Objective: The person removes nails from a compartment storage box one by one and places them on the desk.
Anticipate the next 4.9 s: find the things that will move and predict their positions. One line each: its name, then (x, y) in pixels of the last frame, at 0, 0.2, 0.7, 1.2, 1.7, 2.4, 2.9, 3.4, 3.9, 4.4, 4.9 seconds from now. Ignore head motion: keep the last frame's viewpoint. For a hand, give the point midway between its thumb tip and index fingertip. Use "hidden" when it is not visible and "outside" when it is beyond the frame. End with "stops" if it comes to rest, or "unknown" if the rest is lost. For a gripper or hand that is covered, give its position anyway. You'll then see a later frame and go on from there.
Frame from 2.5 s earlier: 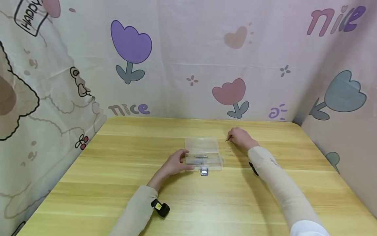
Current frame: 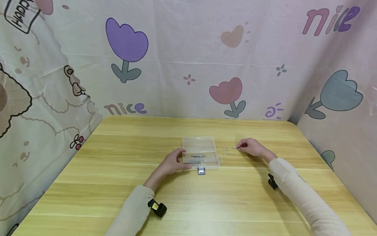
silver metal nail: (200, 155) (200, 155) (200, 155) (200, 155) (200, 155) (199, 156) (200, 155) (201, 153) (208, 150) (214, 149) (223, 148)
right hand: (235, 150) (235, 150) (231, 143) (211, 150) (203, 155) (200, 158) (200, 158) (201, 155) (209, 151) (215, 151) (225, 149)

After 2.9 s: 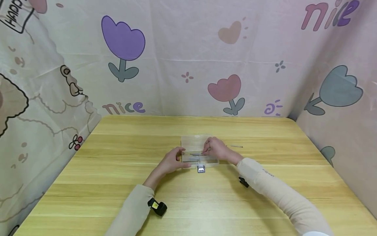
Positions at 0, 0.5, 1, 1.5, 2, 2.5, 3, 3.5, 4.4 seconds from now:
silver metal nail: (199, 153) (200, 152) (207, 148) (214, 148) (222, 146) (237, 146) stops
right hand: (200, 156) (201, 153) (208, 149) (215, 149) (225, 147) (239, 148) stops

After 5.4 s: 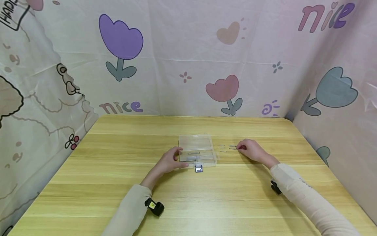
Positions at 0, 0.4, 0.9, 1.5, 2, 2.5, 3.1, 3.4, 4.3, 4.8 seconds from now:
silver metal nail: hidden hidden (193, 153) (193, 153) (193, 153) (193, 153) (193, 154) (194, 154) (198, 150) (207, 146)
right hand: (235, 150) (236, 149) (220, 147) (201, 152) (195, 154) (192, 156) (190, 157) (190, 157) (197, 149) (208, 147)

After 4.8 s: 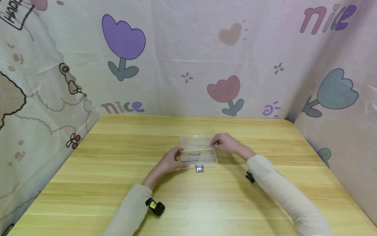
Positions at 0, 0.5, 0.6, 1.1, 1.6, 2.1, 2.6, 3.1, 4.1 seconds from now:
silver metal nail: (208, 147) (225, 148) (227, 149) (235, 150) (236, 154) (236, 154) (236, 154) (236, 153) hidden
right hand: (209, 147) (227, 149) (230, 150) (237, 154) (237, 156) (237, 156) (236, 155) (237, 154) (202, 149)

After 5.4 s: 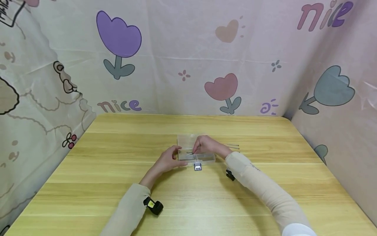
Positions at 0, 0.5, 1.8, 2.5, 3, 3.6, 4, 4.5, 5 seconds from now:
silver metal nail: (191, 153) (192, 153) (202, 139) (226, 138) (241, 139) (248, 144) (248, 145) stops
right hand: (190, 155) (190, 156) (197, 142) (221, 141) (238, 141) (246, 145) stops

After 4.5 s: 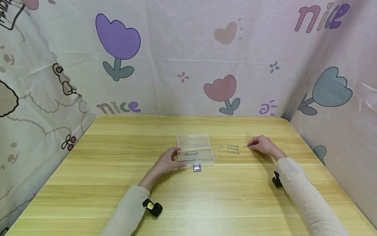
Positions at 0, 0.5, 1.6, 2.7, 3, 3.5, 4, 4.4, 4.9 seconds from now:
right hand: (246, 147) (247, 147) (225, 144) (190, 154) (188, 155) stops

